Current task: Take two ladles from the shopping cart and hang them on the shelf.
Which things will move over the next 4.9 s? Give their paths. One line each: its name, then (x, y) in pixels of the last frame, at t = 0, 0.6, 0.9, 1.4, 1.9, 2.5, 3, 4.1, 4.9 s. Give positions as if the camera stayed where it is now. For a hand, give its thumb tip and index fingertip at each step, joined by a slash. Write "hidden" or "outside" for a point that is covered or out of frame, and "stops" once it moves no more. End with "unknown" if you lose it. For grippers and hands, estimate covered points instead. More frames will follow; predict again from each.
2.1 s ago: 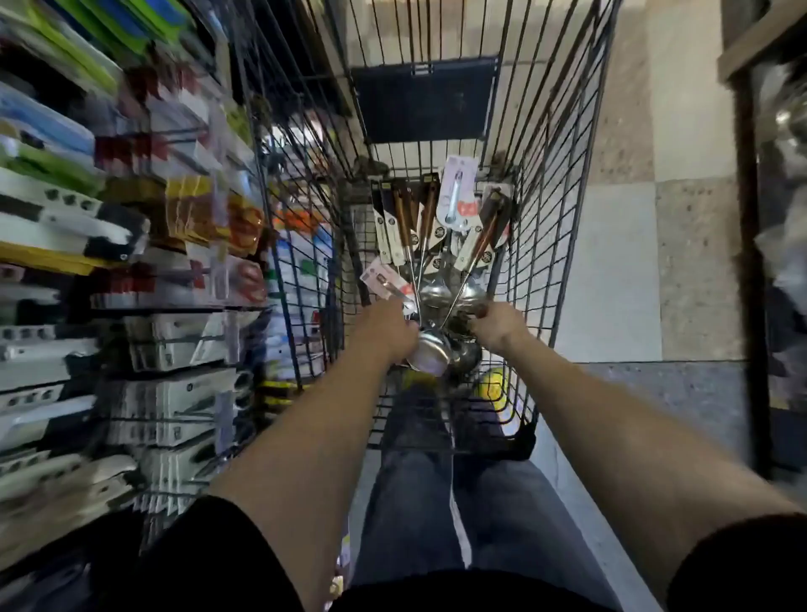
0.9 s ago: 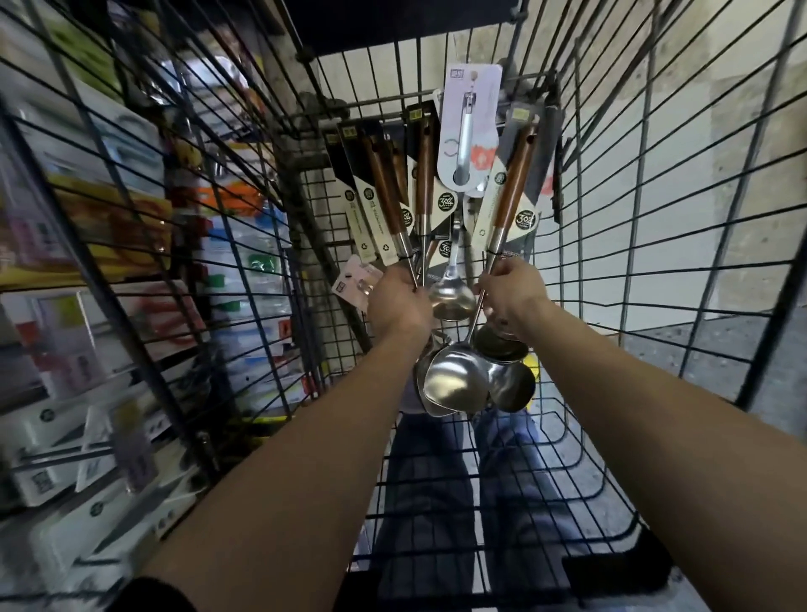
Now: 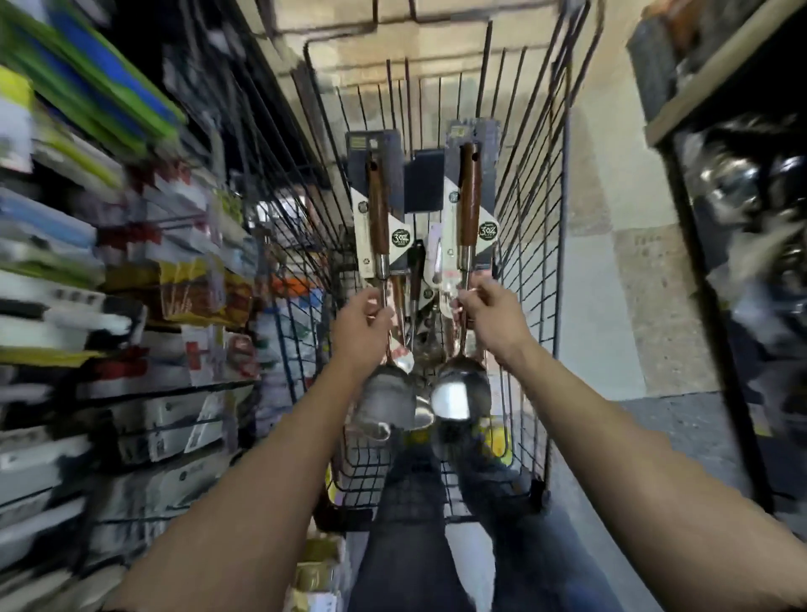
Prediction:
steel ladle with wooden handle: (465, 274) (405, 230) outside hidden hidden hidden hidden hidden hidden
steel ladle with wooden handle: (383, 280) (214, 332) hidden hidden hidden hidden hidden hidden hidden
left hand: (386, 309)/(378, 292) (275, 391)/(247, 362) outside unknown
right hand: (463, 293)/(461, 284) (423, 287)/(399, 288) outside unknown

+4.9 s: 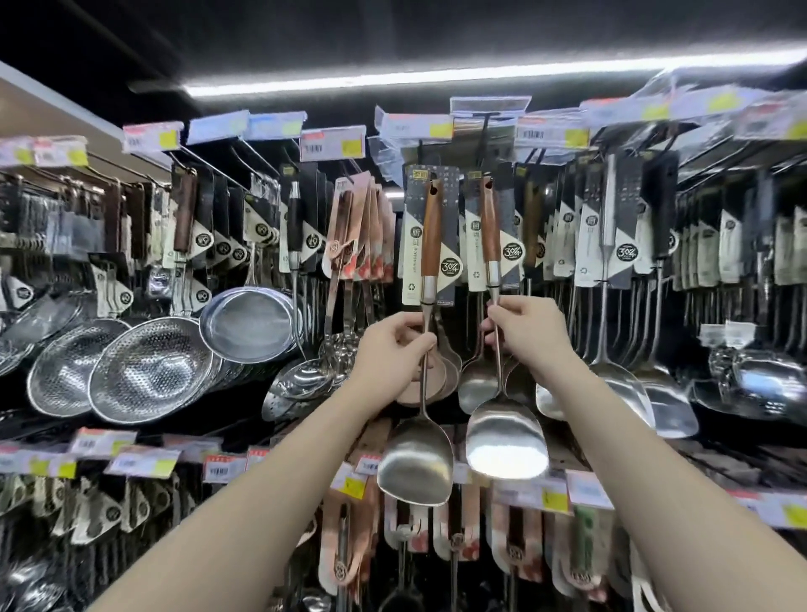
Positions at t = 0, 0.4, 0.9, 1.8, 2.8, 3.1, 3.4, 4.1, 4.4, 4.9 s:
steel ladle with wooden handle: (496, 318) (489, 303) (484, 288) (479, 306) hidden hidden hidden hidden hidden hidden
steel ladle with wooden handle: (426, 331) (426, 316) (421, 321) (445, 328) (476, 293) stops
left hand: (430, 338)/(434, 323) (432, 319)/(430, 305) (428, 324)/(429, 309) (453, 326)/(456, 313) (485, 303)/(480, 272) (483, 313)/(484, 280) (473, 324)/(477, 288) (494, 318)/(489, 292) (546, 363)/(545, 334) outside
right hand: (495, 311)/(485, 324) (492, 297)/(485, 315) (484, 279)/(475, 293) (467, 293)/(470, 299) (469, 248)/(501, 217) (471, 251)/(503, 227) (465, 260)/(499, 236) (515, 295)/(511, 284) (582, 338)/(575, 320) outside

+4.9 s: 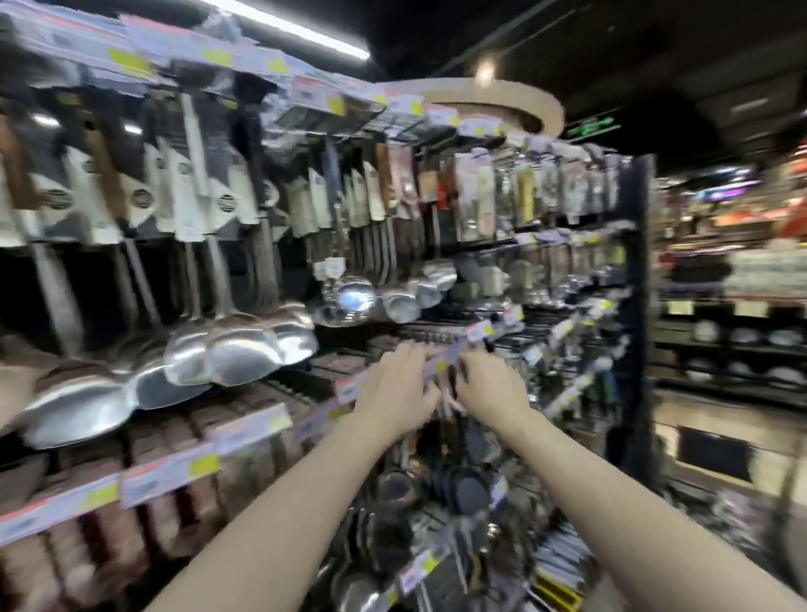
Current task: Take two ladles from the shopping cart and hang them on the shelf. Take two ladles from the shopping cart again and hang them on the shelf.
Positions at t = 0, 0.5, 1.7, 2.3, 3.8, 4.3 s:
steel ladle with wooden handle: hidden hidden hidden hidden (696, 523) (691, 507)
steel ladle with wooden handle: hidden hidden hidden hidden (678, 517) (672, 496)
left hand: (431, 378)/(426, 359) (641, 393)/(630, 379) (691, 421)/(682, 418) (697, 456)/(682, 455) (684, 518)/(678, 514) (679, 496)/(672, 494)
right hand: (460, 371)/(456, 373) (699, 407)/(695, 404) (742, 453)/(746, 451) (735, 467)/(742, 476) (690, 517)/(704, 523) (683, 500)/(694, 509)

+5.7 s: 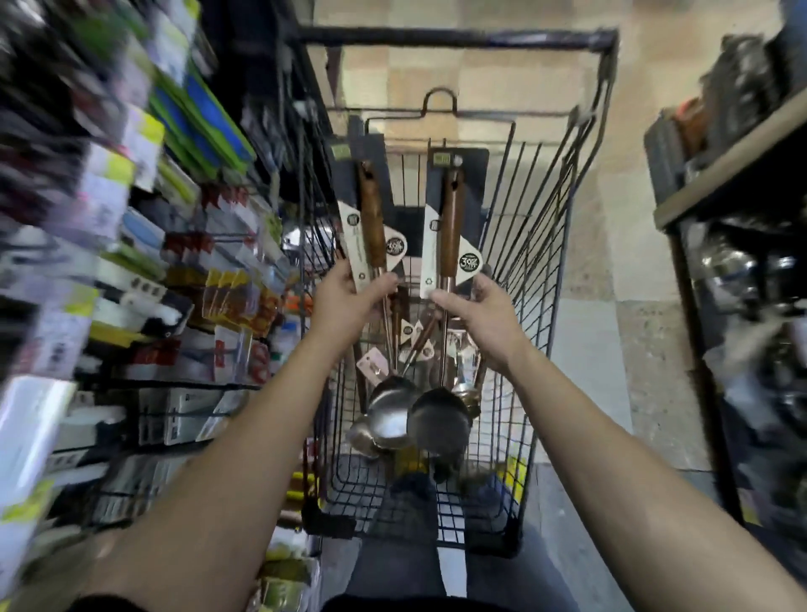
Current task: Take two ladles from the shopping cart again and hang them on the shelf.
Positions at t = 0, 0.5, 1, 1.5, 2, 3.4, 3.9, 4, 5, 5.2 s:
steel ladle with wooden handle: (446, 303) (461, 290) (339, 530) hidden hidden hidden hidden hidden hidden hidden
steel ladle with wooden handle: (382, 293) (367, 324) outside hidden hidden hidden hidden hidden hidden hidden
left hand: (399, 273)/(373, 264) (379, 298)/(358, 285) outside unknown
right hand: (434, 297)/(444, 287) (455, 289)/(454, 272) outside unknown

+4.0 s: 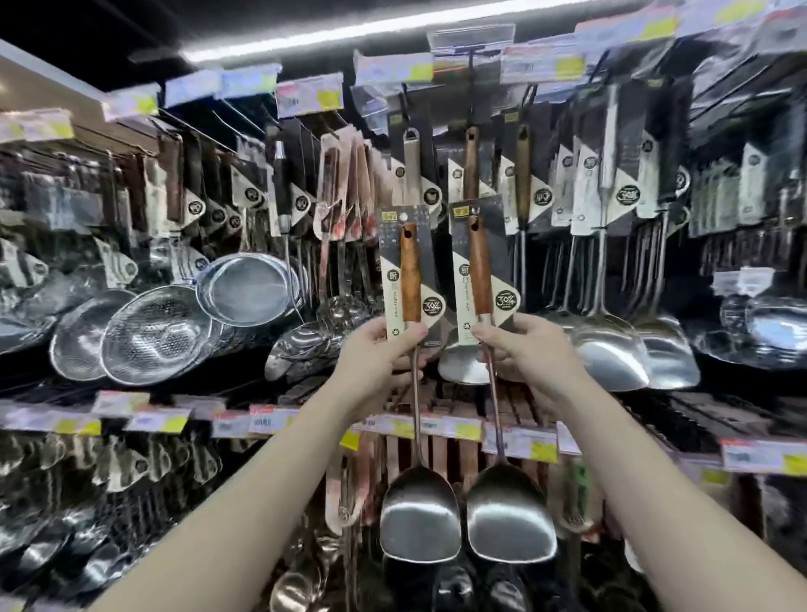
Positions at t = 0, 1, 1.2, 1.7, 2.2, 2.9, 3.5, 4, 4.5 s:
steel ladle with wooden handle: (490, 371) (486, 278) (484, 263) (473, 248) (475, 253) (468, 269) hidden hidden hidden
steel ladle with wooden handle: (415, 376) (416, 318) (418, 315) (414, 307) (426, 306) (465, 291) (470, 251) stops
left hand: (425, 327)/(423, 325) (433, 270)/(432, 270) (435, 265)/(434, 266) (431, 258)/(431, 261) (443, 263)/(444, 264) (482, 240)/(477, 243) (485, 261)/(481, 249) (479, 252)/(476, 244) (485, 263)/(473, 255)
right hand: (472, 327)/(477, 331) (470, 236)/(475, 238) (467, 216)/(472, 222) (458, 195)/(460, 202) (458, 216)/(467, 222) (484, 193)/(479, 212) (459, 178)/(477, 155) (469, 184)/(496, 168) (469, 200)/(498, 180)

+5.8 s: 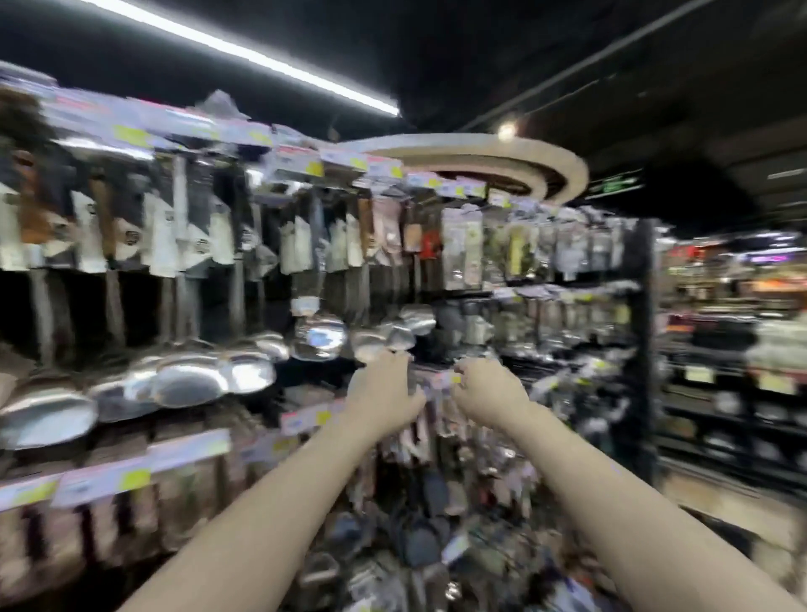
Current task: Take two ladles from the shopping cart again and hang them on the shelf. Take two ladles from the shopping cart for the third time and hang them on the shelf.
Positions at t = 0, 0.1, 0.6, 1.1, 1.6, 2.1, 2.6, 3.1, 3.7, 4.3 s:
steel ladle with wooden handle: hidden hidden hidden hidden hidden (662, 605) (662, 605) (662, 605) (650, 602) (656, 569)
steel ladle with wooden handle: hidden hidden hidden hidden hidden outside outside outside (669, 609) (674, 582)
left hand: (418, 384)/(407, 366) (467, 398)/(454, 384) (682, 486)/(659, 461) (682, 496)/(669, 484) (678, 512)/(668, 505) (682, 524)/(671, 520) (662, 554)/(656, 556) (659, 595)/(656, 598) (656, 601)/(650, 601) (658, 570)/(653, 572)
right hand: (455, 383)/(458, 384) (506, 396)/(512, 400) (752, 510)/(760, 520) (744, 525)/(743, 529) (731, 540)/(732, 540) (721, 546)/(728, 554) (701, 577)/(705, 589) (677, 609)/outside (666, 607)/(673, 608) (665, 574)/(688, 591)

